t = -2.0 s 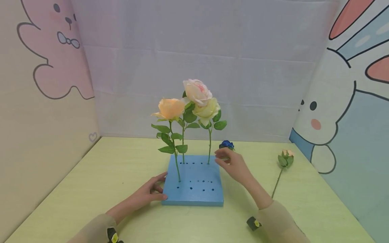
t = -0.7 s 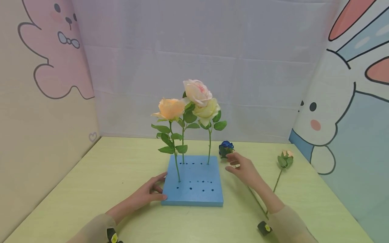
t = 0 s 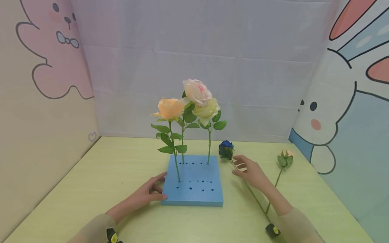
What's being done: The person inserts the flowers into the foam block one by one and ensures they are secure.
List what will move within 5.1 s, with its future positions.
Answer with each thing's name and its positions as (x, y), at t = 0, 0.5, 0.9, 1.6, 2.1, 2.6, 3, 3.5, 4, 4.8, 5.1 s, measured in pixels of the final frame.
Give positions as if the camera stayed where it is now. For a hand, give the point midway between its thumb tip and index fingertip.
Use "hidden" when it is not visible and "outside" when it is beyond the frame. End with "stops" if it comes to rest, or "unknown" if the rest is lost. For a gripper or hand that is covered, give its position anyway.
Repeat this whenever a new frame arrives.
blue rose: (238, 168) (238, 168) (238, 168) (238, 168) (237, 168) (237, 169) (237, 167) (236, 169) (239, 162) (242, 139) (240, 134)
right hand: (233, 164) (237, 168) (239, 173) (243, 181) (244, 186) (246, 186) (244, 184) (241, 185) (240, 183) (235, 168) (229, 166)

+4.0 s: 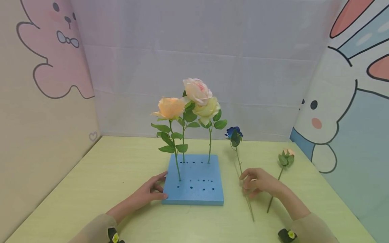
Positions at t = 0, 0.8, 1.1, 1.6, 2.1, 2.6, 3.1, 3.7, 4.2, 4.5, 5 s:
blue rose: (239, 161) (242, 138) (240, 133) (225, 132) (214, 133) (206, 134) (203, 134) (200, 136) (198, 138) stops
right hand: (241, 183) (235, 167) (230, 165) (217, 165) (206, 162) (199, 162) (197, 161) (196, 162) (196, 164) stops

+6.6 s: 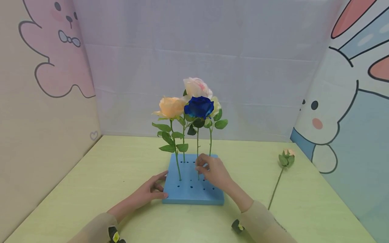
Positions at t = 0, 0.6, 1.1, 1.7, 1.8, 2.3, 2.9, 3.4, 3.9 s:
right hand: (196, 168) (194, 167) (195, 160) (206, 159) (208, 160) (224, 164) (251, 173) (265, 177) (277, 177)

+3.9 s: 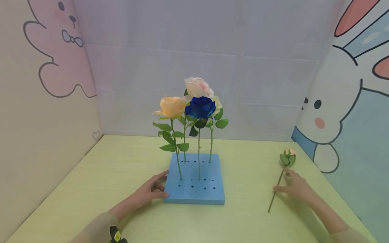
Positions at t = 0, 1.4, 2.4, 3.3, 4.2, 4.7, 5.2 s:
small peach rosebud: (283, 170) (278, 172) (261, 171) (258, 173) (255, 168) (248, 160) (246, 143)
right hand: (278, 177) (278, 174) (267, 181) (265, 186) (259, 188) (250, 181) (241, 172)

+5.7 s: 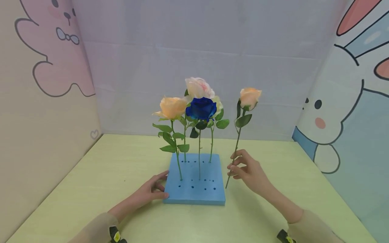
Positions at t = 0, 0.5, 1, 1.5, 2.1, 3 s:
small peach rosebud: (239, 133) (230, 134) (225, 135) (220, 138) stops
right hand: (229, 164) (219, 163) (217, 162) (214, 164) (212, 168) (213, 168)

